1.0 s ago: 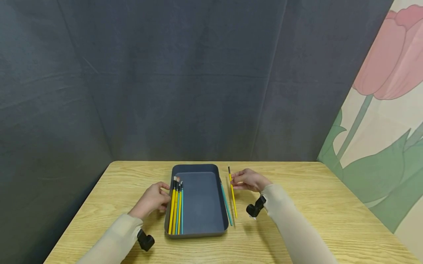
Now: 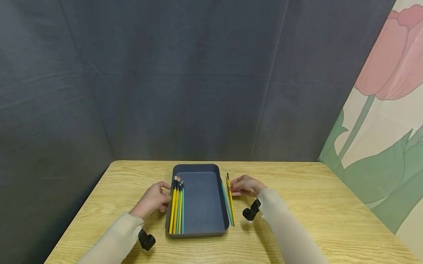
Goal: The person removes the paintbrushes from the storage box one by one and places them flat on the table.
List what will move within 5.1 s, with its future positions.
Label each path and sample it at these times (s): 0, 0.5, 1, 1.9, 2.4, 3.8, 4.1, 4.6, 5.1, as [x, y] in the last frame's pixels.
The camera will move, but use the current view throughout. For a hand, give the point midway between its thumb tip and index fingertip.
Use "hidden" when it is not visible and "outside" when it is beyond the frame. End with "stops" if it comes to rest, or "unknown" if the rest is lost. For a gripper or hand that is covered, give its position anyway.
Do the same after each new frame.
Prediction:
right hand: [235, 187] [233, 187] [233, 188] [234, 187] [233, 188] [230, 177] [224, 175] [213, 173] [200, 175]

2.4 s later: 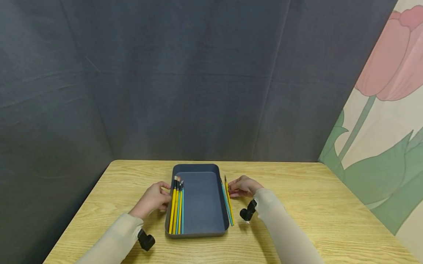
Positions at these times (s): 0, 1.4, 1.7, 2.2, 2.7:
right hand: [233, 188] [230, 177] [224, 175] [214, 174] [200, 175]

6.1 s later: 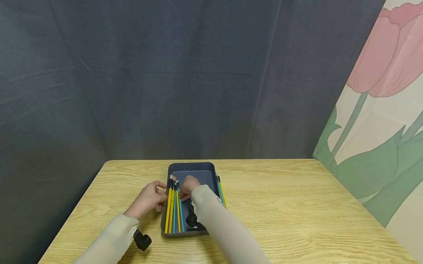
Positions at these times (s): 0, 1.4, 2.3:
teal paintbrush: [180, 207] [181, 206] [188, 193]
right hand: [184, 195] [184, 194] [191, 178]

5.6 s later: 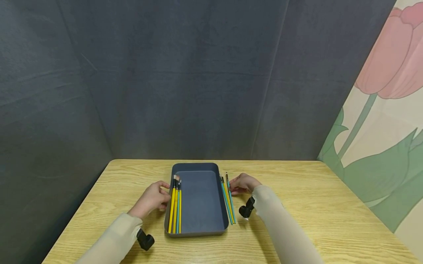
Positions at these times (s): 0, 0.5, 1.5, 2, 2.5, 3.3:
right hand: [234, 187] [234, 186] [228, 175] [214, 173] [199, 179] [186, 194]

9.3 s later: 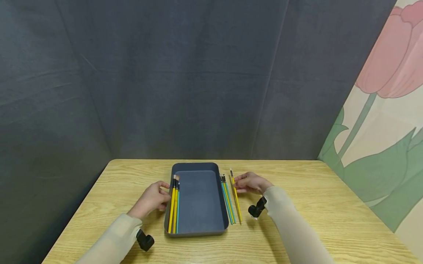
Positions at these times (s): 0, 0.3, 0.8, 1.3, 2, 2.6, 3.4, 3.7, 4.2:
right hand: [239, 183] [238, 185] [235, 185] [235, 184] [235, 185] [234, 179] [218, 173] [209, 174] [195, 182]

